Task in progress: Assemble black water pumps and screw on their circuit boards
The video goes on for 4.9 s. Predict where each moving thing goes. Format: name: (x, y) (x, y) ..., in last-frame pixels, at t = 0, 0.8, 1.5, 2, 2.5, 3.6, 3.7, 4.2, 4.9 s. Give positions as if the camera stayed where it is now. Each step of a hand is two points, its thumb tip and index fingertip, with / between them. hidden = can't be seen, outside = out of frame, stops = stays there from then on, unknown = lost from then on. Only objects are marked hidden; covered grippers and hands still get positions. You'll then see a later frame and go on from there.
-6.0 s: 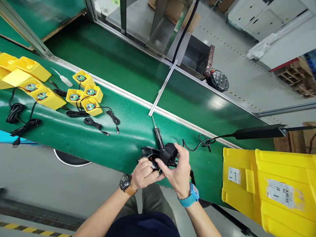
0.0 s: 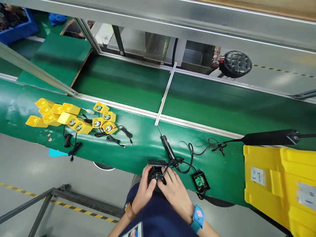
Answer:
left hand: (153, 179)/(151, 167) (149, 138)/(151, 137) (148, 135)/(151, 137) (143, 169)/(141, 171) (145, 184)/(143, 185) (150, 189)/(153, 192) (147, 188)/(149, 190) (150, 184)/(150, 184) (151, 183)/(150, 187)
right hand: (162, 183)/(156, 177) (164, 141)/(163, 142) (158, 136)/(157, 139) (177, 164)/(176, 166) (166, 192)/(164, 189) (163, 189)/(165, 185) (166, 188)/(168, 181) (163, 181)/(165, 173) (162, 181)/(165, 173)

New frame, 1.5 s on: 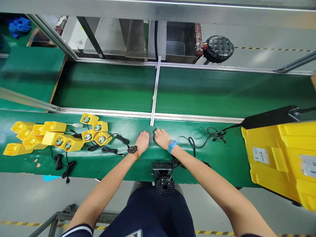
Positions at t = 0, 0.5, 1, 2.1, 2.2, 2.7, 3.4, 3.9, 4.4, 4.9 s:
left hand: (146, 137)/(149, 139) (146, 177)/(145, 179) (151, 194)/(150, 195) (158, 198)/(161, 200) (154, 197)/(157, 199) (157, 192)/(158, 191) (158, 191)/(158, 194) (159, 189)/(155, 193) (151, 139)/(151, 139) (148, 139)/(150, 139)
right hand: (156, 137)/(156, 139) (181, 164)/(180, 166) (176, 198)/(173, 193) (172, 194)/(173, 188) (175, 192)/(175, 183) (170, 185)/(171, 174) (169, 185)/(170, 175) (170, 186)/(171, 176) (157, 142)/(158, 143) (155, 140)/(156, 142)

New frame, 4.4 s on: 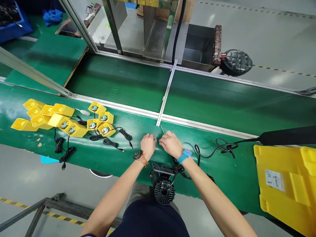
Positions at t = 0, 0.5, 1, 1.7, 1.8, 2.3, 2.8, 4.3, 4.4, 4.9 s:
black electric screwdriver: (178, 163) (178, 163) (178, 163) (178, 163) (178, 163) (178, 163) (178, 163) (178, 163) (178, 163) (171, 146)
left hand: (154, 139)/(154, 139) (151, 138)/(153, 139) (145, 154)/(146, 157) (157, 184)/(161, 188) (157, 184)/(161, 188) (158, 185)/(161, 188) (158, 185)/(162, 189) (156, 180)/(159, 178) (154, 183)/(158, 177) (158, 164)/(159, 155)
right hand: (160, 143)/(160, 144) (159, 141)/(159, 143) (187, 158)/(185, 155) (175, 183)/(170, 180) (175, 183)/(170, 180) (176, 187)/(169, 181) (174, 189)/(170, 181) (173, 187)/(170, 180) (184, 177)/(177, 177) (167, 148)/(170, 144)

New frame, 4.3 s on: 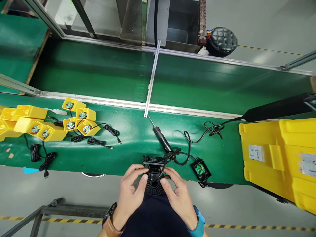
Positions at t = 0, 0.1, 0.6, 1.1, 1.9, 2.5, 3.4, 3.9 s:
black electric screwdriver: (162, 140) (162, 140) (162, 136) (177, 119) (186, 136) (281, 178) (248, 225) (228, 210)
left hand: (146, 173)/(149, 170) (144, 176)/(148, 170) (145, 158)/(147, 148) (159, 179)/(157, 160) (160, 140)/(162, 131) outside/(202, 208) (203, 235)/(194, 235) outside/(194, 235)
right hand: (164, 177)/(161, 171) (174, 166)/(168, 166) (158, 139)/(160, 135) (171, 118)/(171, 114) (179, 138)/(168, 129) outside/(231, 132) outside/(260, 225) (250, 214)/(248, 216)

